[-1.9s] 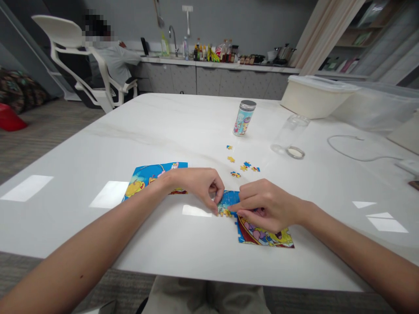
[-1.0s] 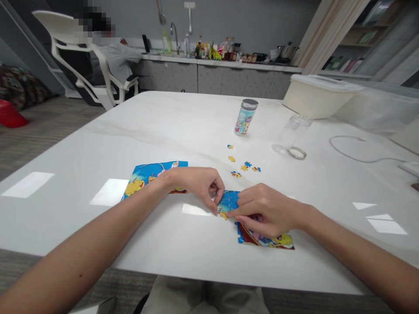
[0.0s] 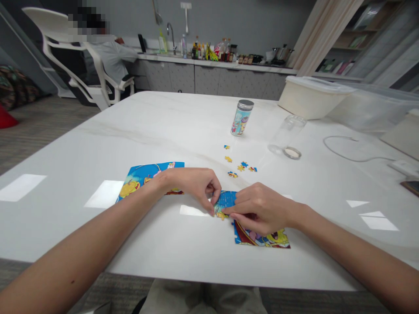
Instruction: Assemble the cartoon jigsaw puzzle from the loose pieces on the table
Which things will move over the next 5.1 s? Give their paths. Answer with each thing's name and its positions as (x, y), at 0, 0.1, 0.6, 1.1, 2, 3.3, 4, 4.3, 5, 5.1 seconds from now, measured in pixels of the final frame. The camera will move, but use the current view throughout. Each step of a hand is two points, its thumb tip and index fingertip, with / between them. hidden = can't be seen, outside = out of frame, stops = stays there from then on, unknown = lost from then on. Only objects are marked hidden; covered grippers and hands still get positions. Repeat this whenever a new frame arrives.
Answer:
left hand: (215, 218)/(211, 208) (215, 218)/(211, 208) (213, 217)/(211, 205) (214, 211)/(217, 195) (216, 215)/(221, 191) (225, 216)/(233, 199) (224, 206)/(229, 191) (227, 208)/(231, 192) (239, 242)/(240, 194) (239, 240)/(241, 194)

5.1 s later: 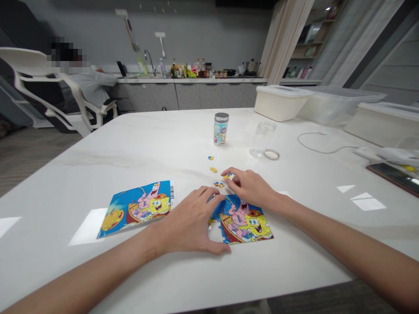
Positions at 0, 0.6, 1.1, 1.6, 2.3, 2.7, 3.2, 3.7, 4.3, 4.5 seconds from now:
blue, yellow and dark red puzzle piece: (219, 185) (219, 185) (219, 185) (216, 182) (210, 186) (207, 187) (208, 190) (210, 187) stops
left hand: (230, 254)/(228, 204) (230, 251)/(230, 205) (223, 220)/(216, 187) (218, 209)/(218, 190) (205, 188)/(210, 188) (203, 188)/(207, 185) (204, 189)/(209, 183) (206, 188)/(206, 181) (205, 186)/(205, 180) (205, 184)/(204, 180)
right hand: (226, 180)/(221, 177) (228, 179)/(222, 176) (232, 176)/(226, 173) (226, 185)/(221, 183) (230, 181)/(225, 177) (230, 181)/(227, 180) (227, 186)/(226, 183) (227, 185)/(226, 184) (231, 180)/(222, 181) (232, 178)/(225, 176)

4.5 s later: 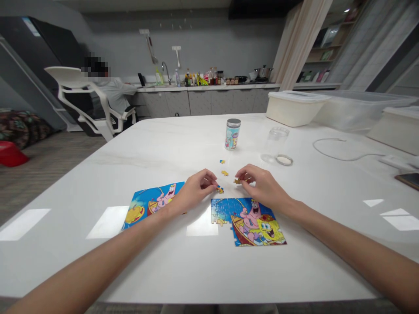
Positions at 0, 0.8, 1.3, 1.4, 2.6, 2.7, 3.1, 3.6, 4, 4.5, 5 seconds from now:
yellow puzzle piece with blue tip: (237, 181) (242, 182) (237, 183) (236, 183) (238, 184) (237, 183) (237, 186) (235, 186) (233, 187) (231, 186) (228, 191)
left hand: (217, 187)/(216, 183) (215, 187)/(213, 183) (218, 189)/(214, 184) (219, 189)/(214, 184) (218, 187)/(217, 189) (218, 187)/(217, 189) (218, 192)/(225, 189) (219, 192)/(223, 194) (218, 186)/(219, 189) (222, 191)/(222, 188) (226, 196)/(224, 190)
right hand: (244, 182)/(237, 180) (246, 183)/(234, 176) (239, 185)/(232, 179) (239, 185)/(232, 180) (238, 188)/(232, 183) (237, 189)/(233, 184) (236, 190)/(232, 183) (236, 191)/(231, 186) (237, 191)/(231, 189) (239, 190)/(229, 186) (235, 195)/(226, 190)

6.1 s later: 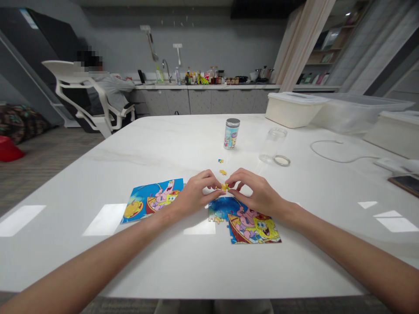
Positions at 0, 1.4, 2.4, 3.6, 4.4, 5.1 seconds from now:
right hand: (232, 190)/(226, 187) (230, 195)/(223, 194) (235, 193)/(232, 196) (232, 194)/(231, 189) stops

